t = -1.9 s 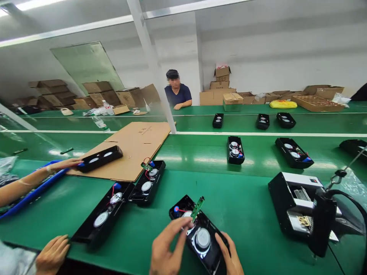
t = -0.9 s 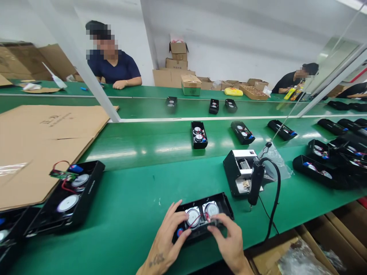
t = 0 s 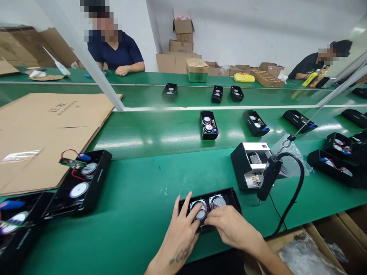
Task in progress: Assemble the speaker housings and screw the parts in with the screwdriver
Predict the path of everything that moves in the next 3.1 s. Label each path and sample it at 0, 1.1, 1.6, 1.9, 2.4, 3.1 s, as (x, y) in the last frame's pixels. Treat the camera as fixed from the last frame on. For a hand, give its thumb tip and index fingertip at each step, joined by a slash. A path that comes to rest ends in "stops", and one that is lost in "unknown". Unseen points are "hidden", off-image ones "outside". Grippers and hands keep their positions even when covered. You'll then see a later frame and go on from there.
black speaker housing: (209, 209) (208, 197) (208, 196) (208, 195) (209, 194) (209, 207)
left hand: (198, 228)/(200, 223) (200, 215)/(195, 210) (201, 216)/(193, 210) (201, 215)/(197, 204) (201, 212)/(191, 208) (203, 230)/(199, 224)
right hand: (217, 223)/(205, 230) (203, 212)/(198, 201) (203, 209)/(196, 200) (203, 211)/(199, 201) (203, 208)/(198, 200) (266, 178)/(282, 169)

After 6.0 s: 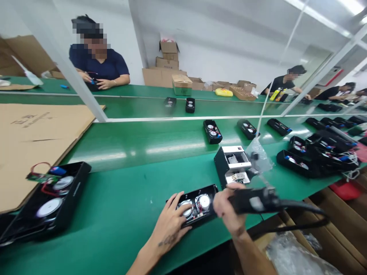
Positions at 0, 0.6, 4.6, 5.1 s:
black speaker housing: (194, 206) (201, 208) (185, 129) (185, 129)
black speaker housing: (56, 199) (56, 199) (59, 192) (126, 201)
black electric screwdriver: (248, 202) (255, 174) hidden hidden
left hand: (191, 224)/(188, 222) (201, 221)/(202, 216) (90, 208)/(81, 200) unknown
right hand: (223, 192)/(230, 185) (243, 169)/(248, 168) unknown

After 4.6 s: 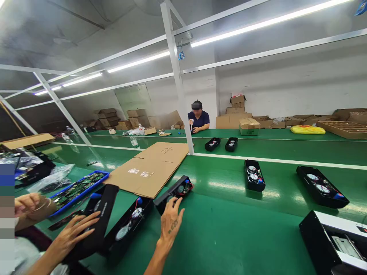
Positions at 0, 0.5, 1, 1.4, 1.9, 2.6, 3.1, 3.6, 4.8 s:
black speaker housing: (174, 194) (203, 222) (251, 267) (257, 274) outside (273, 269) (272, 270) outside (270, 257)

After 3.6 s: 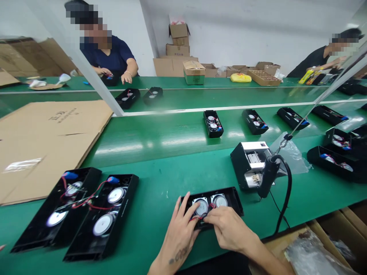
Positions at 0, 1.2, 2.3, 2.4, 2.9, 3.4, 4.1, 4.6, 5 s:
black speaker housing: (211, 207) (210, 194) (211, 206) (212, 207) (213, 203) (214, 202) (213, 204) (215, 204) (214, 202)
black electric screwdriver: (268, 176) (268, 176) (271, 171) (271, 178) (310, 174) (298, 196) (247, 207) (269, 192) (285, 182)
left hand: (195, 223)/(200, 221) (202, 209)/(192, 204) (203, 227)/(198, 223) (203, 226)/(198, 222) (207, 220)/(202, 218) (210, 222)/(205, 218) (211, 222)/(209, 218) (209, 218)/(213, 212) (208, 219)/(209, 215)
right hand: (214, 226)/(203, 225) (209, 205)/(200, 195) (264, 176)/(274, 167) (260, 176)/(266, 173) (290, 164)/(296, 167) (272, 192)/(275, 188) (219, 209)/(224, 202) unknown

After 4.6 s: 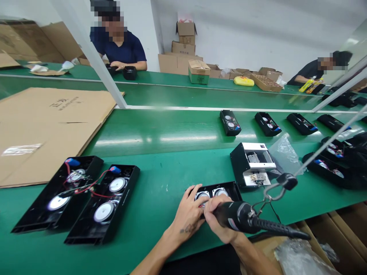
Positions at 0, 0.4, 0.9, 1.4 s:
black electric screwdriver: (267, 188) (282, 180) (298, 172) (308, 206)
left hand: (207, 213)/(211, 208) (206, 213)/(207, 210) (204, 218)/(206, 214) (214, 213)/(214, 211)

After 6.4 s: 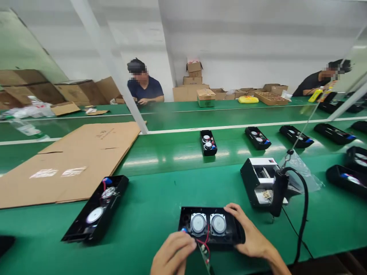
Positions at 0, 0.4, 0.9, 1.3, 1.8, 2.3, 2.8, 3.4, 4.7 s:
black speaker housing: (210, 225) (222, 226) (221, 224) (222, 224) (222, 225) (222, 226) (221, 212) (222, 212) (221, 225)
black electric screwdriver: (279, 194) (279, 194) (279, 194) (279, 194) (279, 194) (279, 194) (279, 194) (279, 194) (301, 200)
right hand: (239, 245)/(224, 210) (254, 246)/(251, 244) (230, 229)/(229, 225) (230, 232)/(219, 230) (226, 242)/(217, 244) (228, 252)/(213, 241) (218, 224)/(214, 215) (217, 226)/(213, 216) (286, 195)/(289, 195)

